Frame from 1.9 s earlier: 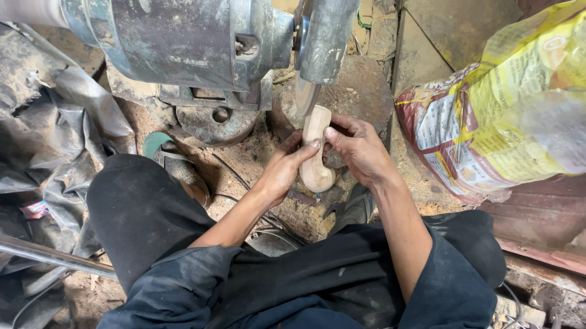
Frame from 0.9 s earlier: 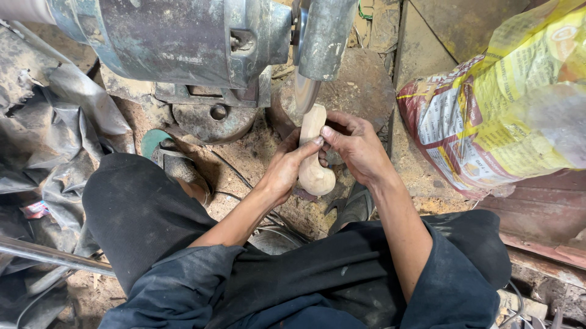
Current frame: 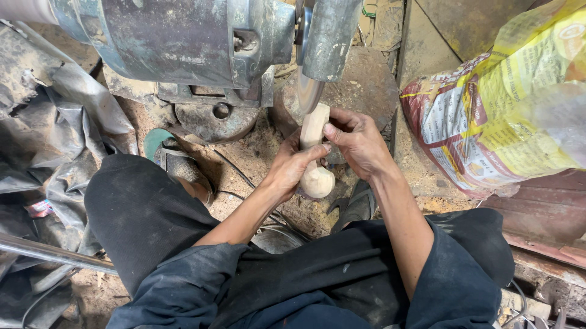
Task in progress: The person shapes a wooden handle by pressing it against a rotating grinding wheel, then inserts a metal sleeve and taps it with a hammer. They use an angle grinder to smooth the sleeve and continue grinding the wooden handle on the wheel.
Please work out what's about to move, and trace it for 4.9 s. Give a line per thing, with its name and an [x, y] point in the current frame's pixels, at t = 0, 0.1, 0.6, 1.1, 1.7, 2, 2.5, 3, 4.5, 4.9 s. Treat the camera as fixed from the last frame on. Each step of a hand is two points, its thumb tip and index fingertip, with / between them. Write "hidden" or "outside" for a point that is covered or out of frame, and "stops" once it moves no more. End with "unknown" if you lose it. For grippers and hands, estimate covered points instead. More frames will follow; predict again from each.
curved wooden handle: [312, 148] [313, 148] [313, 147] [311, 148] [310, 148] [309, 148] [308, 147] [310, 144] [313, 131] [311, 130]

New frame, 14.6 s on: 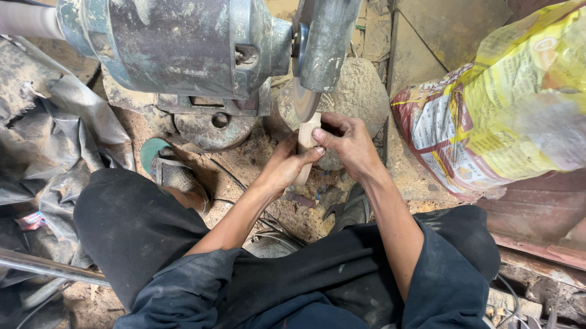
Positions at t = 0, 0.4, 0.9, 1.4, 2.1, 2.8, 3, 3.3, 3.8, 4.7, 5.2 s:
right hand: [314, 135]/[318, 115] [314, 135]/[320, 115] [312, 135]/[316, 112] [314, 136]/[317, 113] [314, 134]/[315, 113] [326, 128]/[318, 115] [327, 129]/[317, 115] [324, 129]/[317, 115] [321, 132]/[317, 114] [313, 137]/[315, 114] [315, 136]/[315, 114]

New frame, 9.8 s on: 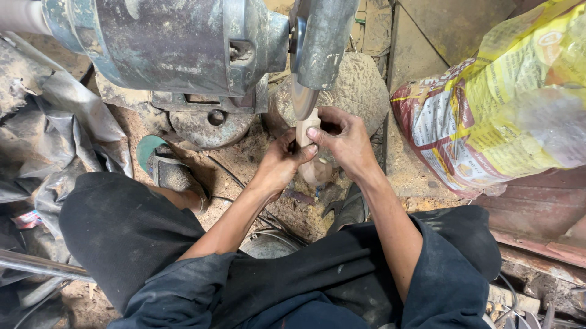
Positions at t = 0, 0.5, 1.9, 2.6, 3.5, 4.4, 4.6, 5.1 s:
curved wooden handle: [306, 143] [305, 147] [315, 155] [312, 144] [305, 179] [317, 195] [316, 197] [306, 205]
short metal sleeve: [216, 118] [216, 118] [216, 118] [216, 118] [190, 114] [281, 161] [280, 164] hidden
left hand: [315, 149]/[313, 136] [315, 149]/[311, 131] [312, 150]/[320, 139] [321, 164]/[312, 139] [214, 131]/[212, 113] [275, 170]/[281, 158] [274, 171]/[269, 144] [267, 160]/[276, 174]
right hand: [308, 135]/[314, 109] [308, 134]/[313, 110] [322, 147]/[326, 119] [311, 151]/[324, 119] [306, 166]/[300, 147] [306, 174]/[296, 169] [305, 175]/[293, 173] [289, 188]/[287, 193]

